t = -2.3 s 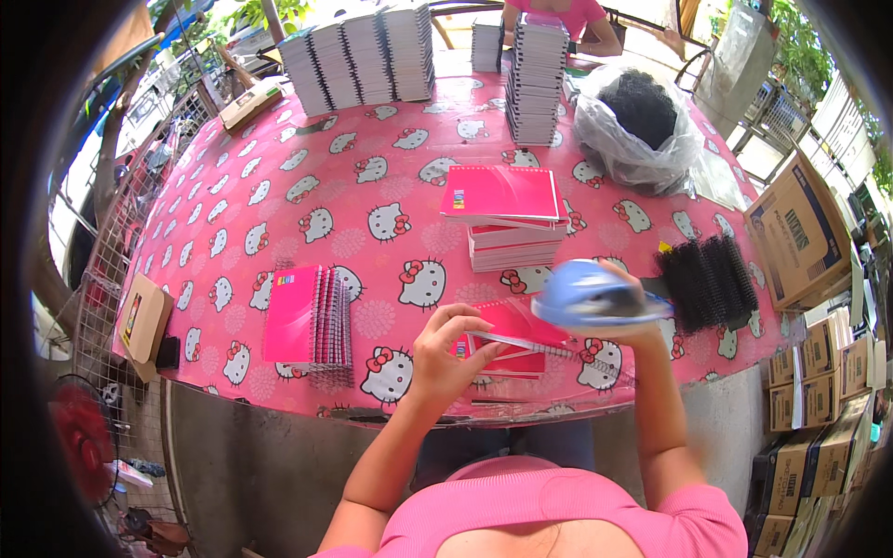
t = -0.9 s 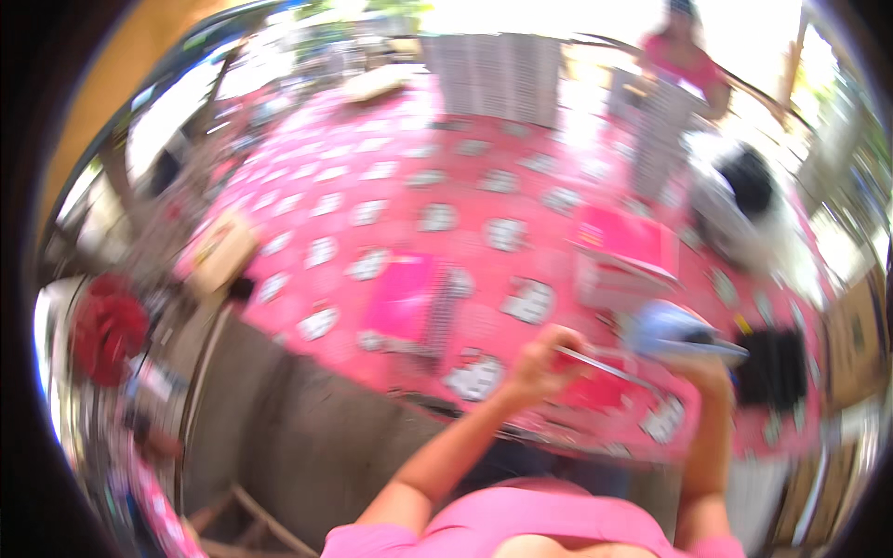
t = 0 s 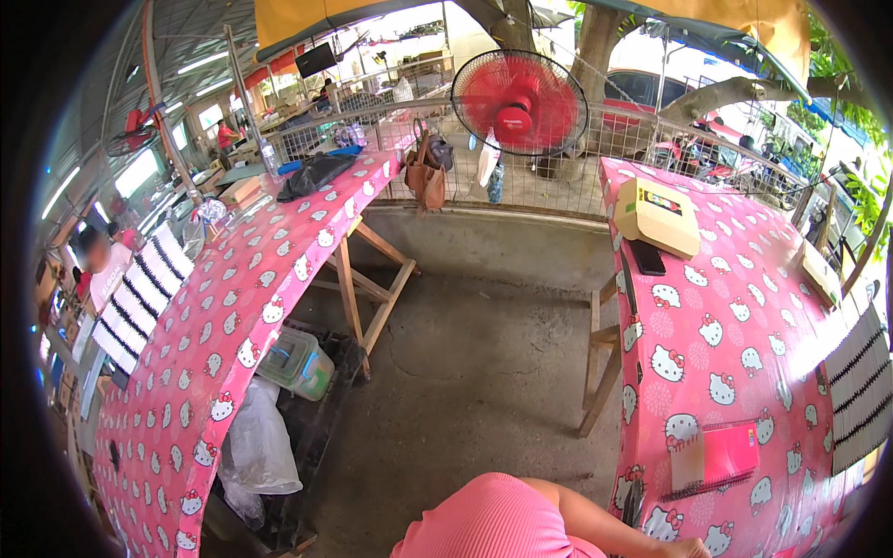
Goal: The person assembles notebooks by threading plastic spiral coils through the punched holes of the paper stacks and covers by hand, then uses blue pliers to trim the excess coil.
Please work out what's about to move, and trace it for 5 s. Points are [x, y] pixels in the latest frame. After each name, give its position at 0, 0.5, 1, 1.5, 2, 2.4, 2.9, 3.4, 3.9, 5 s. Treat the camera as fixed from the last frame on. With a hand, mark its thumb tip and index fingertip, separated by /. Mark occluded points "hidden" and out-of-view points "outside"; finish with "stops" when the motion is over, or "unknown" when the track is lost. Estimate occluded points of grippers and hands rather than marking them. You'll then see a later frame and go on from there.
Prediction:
pink notebook: hidden hidden outside outside [712, 499] [703, 438] [702, 430] [738, 456] stops
black spiral coil: hidden hidden hidden [719, 557] [732, 481] [712, 412] [701, 454] [733, 478] stops
left hand: outside outside outside [704, 525]/[732, 505] [719, 454]/[725, 443] [701, 406]/[703, 411] [705, 397]/[706, 393] outside/[711, 555] outside outside
right hand: [703, 548]/[723, 541] outside outside outside [752, 521]/[777, 521] [764, 444]/[755, 455] [769, 454]/[761, 465] outside outside outside

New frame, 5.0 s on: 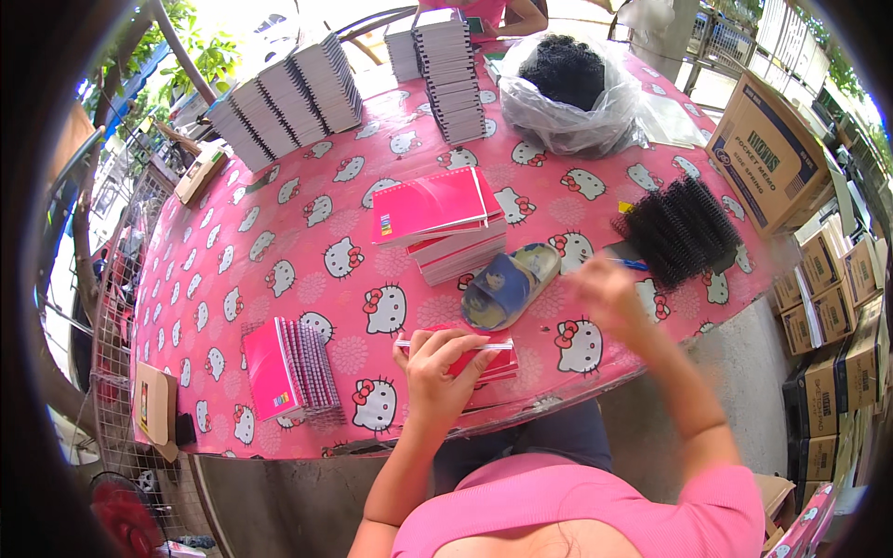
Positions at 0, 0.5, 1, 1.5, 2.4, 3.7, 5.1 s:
blue rubber sandal: [511, 286] [511, 286] [511, 286] [511, 286] [598, 302] [551, 192] [539, 195]
blue pliers: [632, 265] [632, 265] [632, 265] [632, 265] hidden hidden [576, 328]
pink notebook: [460, 349] [459, 355] [456, 357] [457, 361] [474, 357] [451, 315] [242, 375]
black spiral coil: hidden [537, 342] [534, 345] [522, 353] [531, 358] [465, 315] [242, 358]
left hand: [492, 353]/[482, 339] [496, 355]/[483, 345] [496, 356]/[483, 345] [491, 367]/[482, 347] [494, 360]/[473, 319] [454, 353]/[438, 344] [195, 372]/[174, 354]
right hand: [573, 295]/[568, 281] [533, 350]/[527, 337] [531, 348]/[521, 337] [529, 337]/[524, 314] [550, 326]/[530, 286] [571, 252]/[583, 214] [572, 336]/[594, 298]

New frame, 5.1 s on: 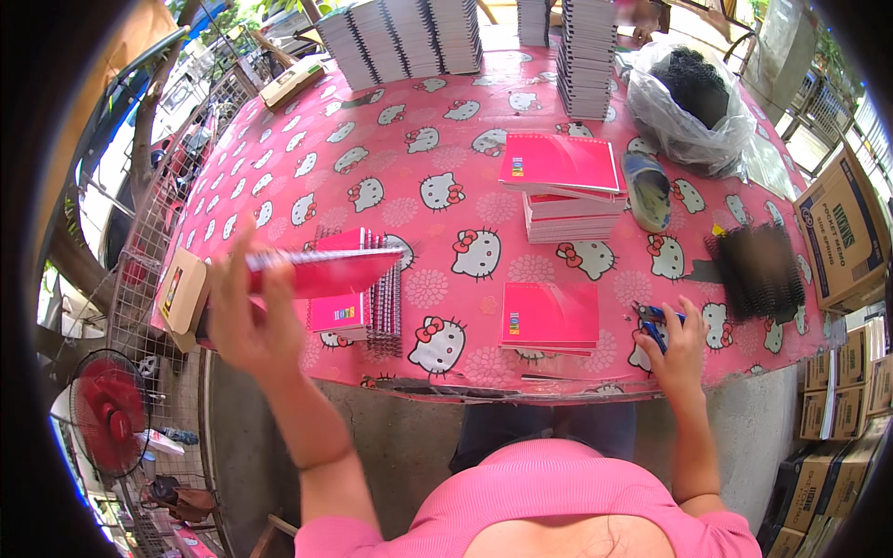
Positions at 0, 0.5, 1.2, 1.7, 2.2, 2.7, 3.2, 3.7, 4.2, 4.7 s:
blue rubber sandal: [647, 191] [647, 191] [647, 191] [647, 191] [647, 191] [650, 185] [691, 276] [662, 283] [630, 285] [680, 193]
pink notebook: [324, 272] [350, 265] stops
pink notebook: [550, 314] [595, 295] [568, 295] [560, 298] [558, 303] [554, 311] [567, 309] [569, 316] [551, 314] [568, 304]
black spiral coil: hidden hidden hidden [616, 314] [616, 313] [624, 326] [634, 333] [615, 328] [577, 311] [573, 283]
left hand: [269, 253]/[251, 227] [429, 269]/[407, 204] [576, 317]/[579, 302] [571, 317]/[575, 302] [569, 319]/[566, 301] [571, 327]/[568, 307] [592, 331]/[578, 304] [598, 328]/[590, 298] [558, 307]/[545, 281] [545, 300]/[537, 281]
right hand: [643, 333]/[672, 303] [602, 308]/[618, 301] [715, 253]/[718, 242] [613, 321]/[608, 304] [599, 321]/[603, 303] [638, 214]/[655, 202] [672, 288]/[665, 270] [646, 308]/[635, 274] [615, 302]/[607, 259] [674, 228]/[687, 212]

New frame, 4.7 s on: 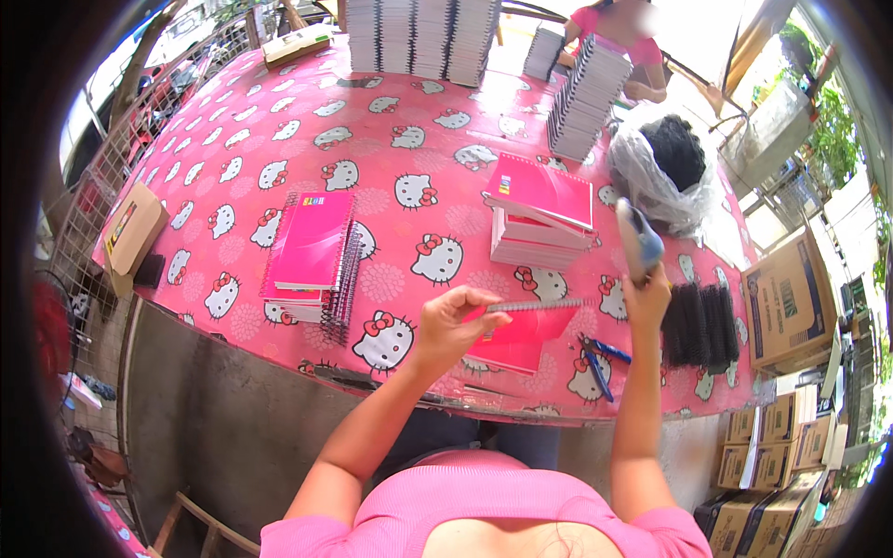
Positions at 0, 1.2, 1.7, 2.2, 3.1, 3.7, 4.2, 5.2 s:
blue rubber sandal: [639, 243] [610, 251] stops
blue pliers: [599, 361] [579, 352] [598, 347] stops
pink notebook: [530, 322] [284, 220] [303, 260] [301, 248] stops
pink notebook: [509, 352] [509, 352] [509, 352] [509, 352] [509, 352] [491, 333] [501, 326] [546, 315]
black spiral coil: [536, 304] [252, 204] [278, 247] stops
left hand: [499, 317]/[495, 297] [233, 262]/[237, 291] [245, 277]/[262, 268] [556, 529]/[507, 490] outside/[575, 528] [618, 529]/[595, 488] outside/[661, 459] [536, 335]/[532, 325]
right hand: [626, 274]/[641, 262] [567, 350]/[587, 326] [340, 197]/[335, 204] [592, 306]/[589, 298] [534, 324]/[543, 312] [526, 342]/[538, 316] [536, 330]/[553, 310] [627, 318]/[627, 300]

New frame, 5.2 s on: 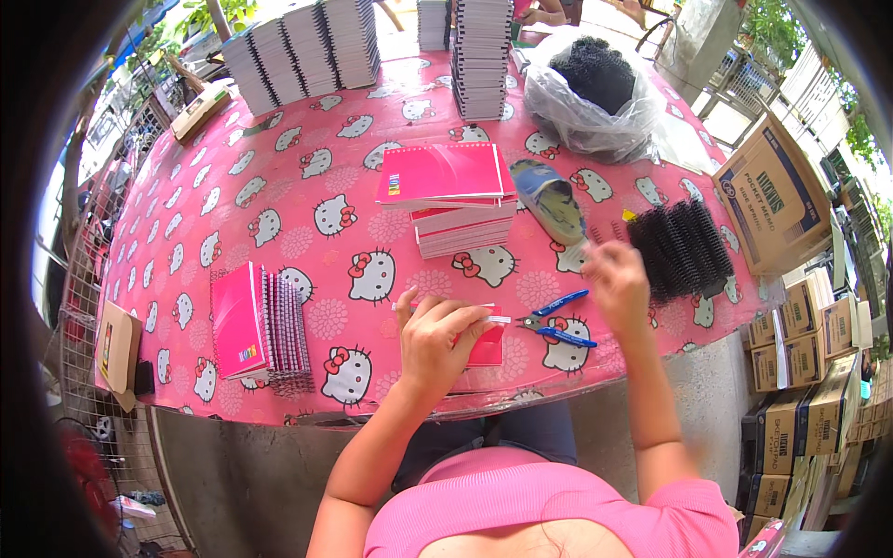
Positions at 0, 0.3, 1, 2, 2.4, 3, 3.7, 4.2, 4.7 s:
blue rubber sandal: [548, 201] [548, 201] [548, 201] [542, 193] [612, 275] [579, 309] [482, 275] [558, 228] [543, 209]
pink notebook: [458, 321] [456, 324] [452, 332] [457, 332] [469, 330] [459, 334] [454, 322] [457, 333] [402, 325]
black spiral coil: [592, 246] [531, 318] [514, 333] [538, 345] [548, 351] [508, 330] [494, 311] [483, 311] [448, 311]
left hand: [489, 324]/[481, 315] [487, 333]/[482, 322] [484, 339]/[477, 319] [478, 347]/[462, 325] [496, 341]/[476, 321] [490, 335]/[475, 313] [437, 313]/[430, 292] [432, 318]/[428, 295] [453, 366]/[444, 361]
right hand: [592, 270]/[585, 251] [538, 323]/[533, 305] [508, 335]/[514, 321] [544, 232]/[567, 204] [577, 291]/[583, 263] [546, 311]/[538, 272] [501, 286]/[494, 255] [537, 250]/[538, 226] [558, 302]/[569, 277]

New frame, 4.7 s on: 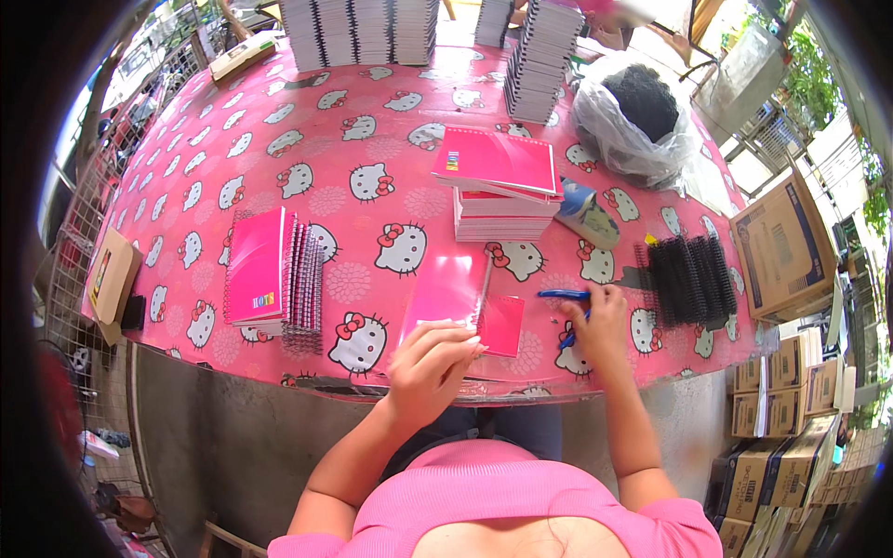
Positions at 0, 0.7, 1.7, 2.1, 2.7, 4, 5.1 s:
blue pliers: [571, 311] [545, 347] [537, 347] [576, 329] stops
pink notebook: [446, 296] [462, 300] [456, 303] [399, 296] [263, 266] stops
pink notebook: [500, 326] [500, 326] [500, 326] [500, 326] [500, 326] [478, 318] [473, 322]
black spiral coil: [484, 293] [492, 301] [483, 303] [368, 286] [224, 262] stops
black spiral coil: hidden hidden hidden hidden hidden [578, 317] [554, 347]
left hand: [477, 349]/[473, 342] [485, 334]/[476, 330] [472, 332]/[469, 322] [384, 315]/[364, 296] [206, 323]/[221, 295] [500, 326]/[498, 309] [495, 337]/[491, 321]
right hand: [575, 309]/[589, 287] [545, 351]/[590, 318] [534, 362]/[533, 339] [427, 285]/[387, 253] [282, 236]/[292, 191] [576, 314]/[576, 297] [573, 255]/[585, 242]

